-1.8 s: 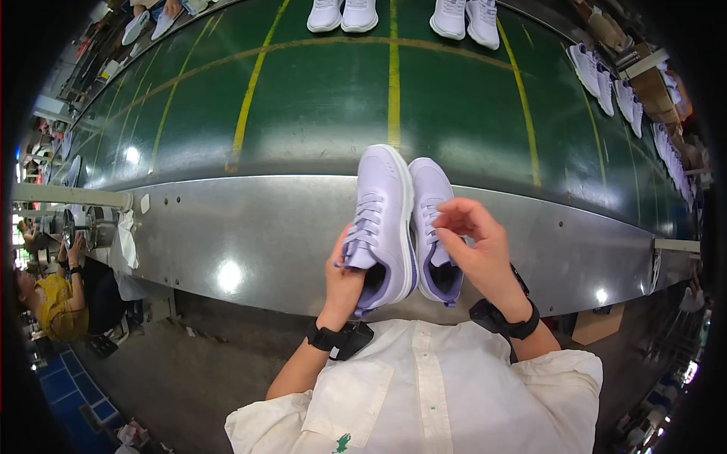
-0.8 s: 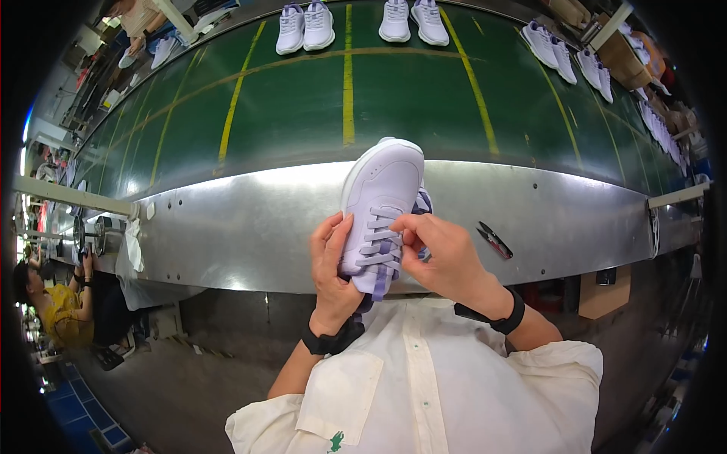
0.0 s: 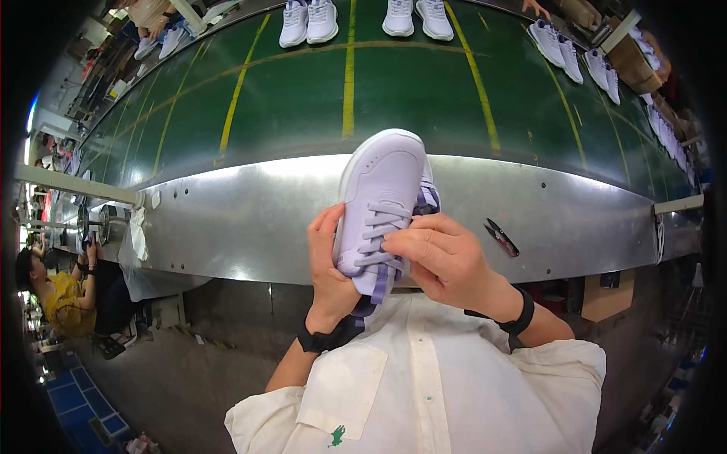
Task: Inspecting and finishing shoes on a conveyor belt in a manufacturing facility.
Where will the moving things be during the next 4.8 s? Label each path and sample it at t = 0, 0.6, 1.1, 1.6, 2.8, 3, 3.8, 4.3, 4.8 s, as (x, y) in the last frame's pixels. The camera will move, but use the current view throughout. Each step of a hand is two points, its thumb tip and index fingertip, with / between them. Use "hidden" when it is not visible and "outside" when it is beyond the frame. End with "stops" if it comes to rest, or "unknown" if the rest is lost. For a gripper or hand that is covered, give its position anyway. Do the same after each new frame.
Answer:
lavender sneaker (left shoe): (379, 211) (366, 190) (370, 149) (351, 76) stops
lavender sneaker (right shoe): (427, 195) (414, 189) (416, 162) (398, 69) stops
left hand: (382, 258)/(344, 205) (357, 223)/(343, 196) (411, 228)/(397, 202) (415, 163)/(421, 134) (436, 242)/(441, 233) (441, 243)/(444, 235) (452, 249)/(456, 240) (459, 253)/(462, 245) (463, 251)/(467, 244)
right hand: (417, 246)/(396, 237) (434, 234)/(437, 201) (442, 232)/(443, 214) (447, 234)/(443, 231) (463, 229)/(460, 227) (466, 230)/(463, 228) (477, 233)/(474, 231) (484, 237)/(480, 235) (489, 236)/(486, 234)

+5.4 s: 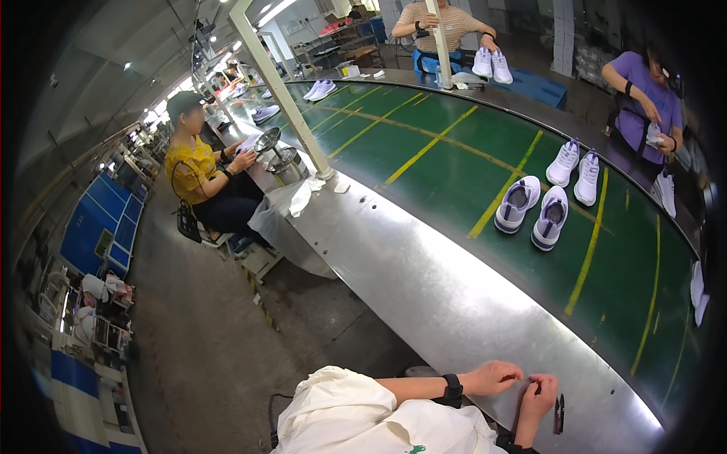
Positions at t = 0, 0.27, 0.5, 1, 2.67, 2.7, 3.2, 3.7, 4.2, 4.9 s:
left hand: (512, 381)/(519, 378) (513, 382)/(520, 379) (515, 383)/(522, 380) (518, 386)/(524, 382) (527, 392)/(533, 389) (527, 392)/(534, 389) (531, 394)/(537, 390) (536, 395)/(542, 391) (535, 398)/(541, 394) (519, 382)/(523, 381)
right hand: (536, 384)/(534, 381) (537, 385)/(536, 381) (538, 386)/(536, 382) (541, 387)/(539, 384) (549, 394)/(548, 391) (549, 394)/(548, 391) (552, 395)/(551, 393) (556, 396)/(556, 393) (556, 399)/(554, 398) (546, 388)/(543, 388)

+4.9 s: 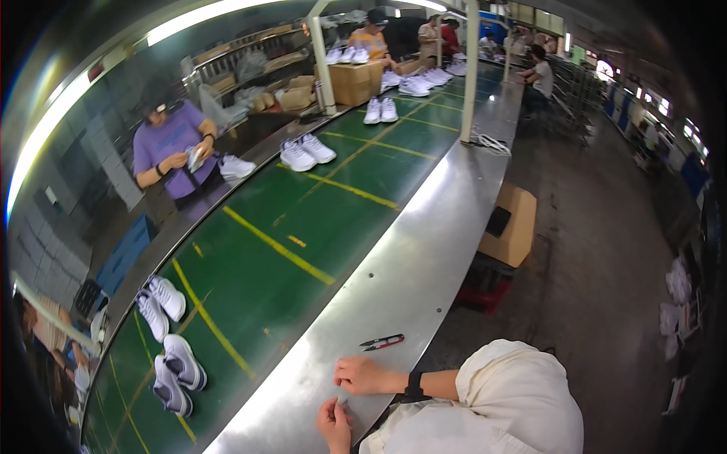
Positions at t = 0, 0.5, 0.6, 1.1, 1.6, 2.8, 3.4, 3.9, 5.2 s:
left hand: (336, 404)/(336, 399) (334, 400)/(333, 393) (334, 400)/(334, 393) (334, 397)/(334, 392) (338, 394)/(338, 388) (349, 385)/(345, 378) (355, 373)/(353, 366) (357, 377)/(355, 370) (272, 422)/(279, 422)
right hand: (342, 379)/(342, 382) (341, 376)/(341, 379) (341, 376)/(341, 379) (340, 375)/(340, 377) (344, 370)/(343, 372) (355, 358)/(353, 361) (360, 348)/(354, 349) (362, 349)/(360, 352) (502, 224)/(512, 218)

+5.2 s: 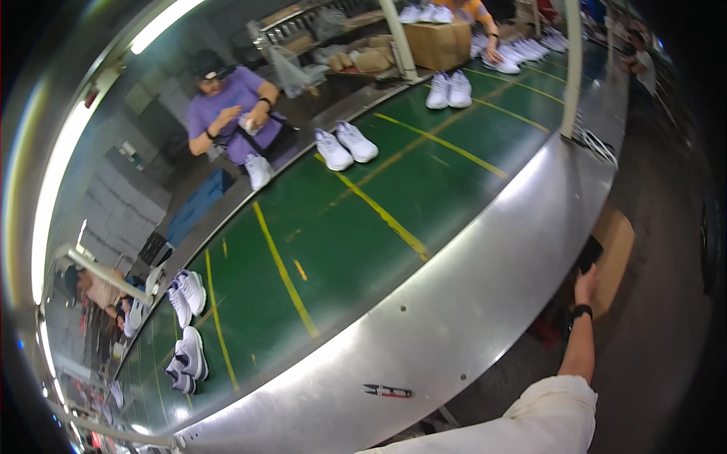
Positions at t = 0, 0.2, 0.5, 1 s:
left hand: (266, 422)/(276, 419) (260, 423)/(270, 420) (258, 424)/(270, 420) (267, 440)/(284, 435)

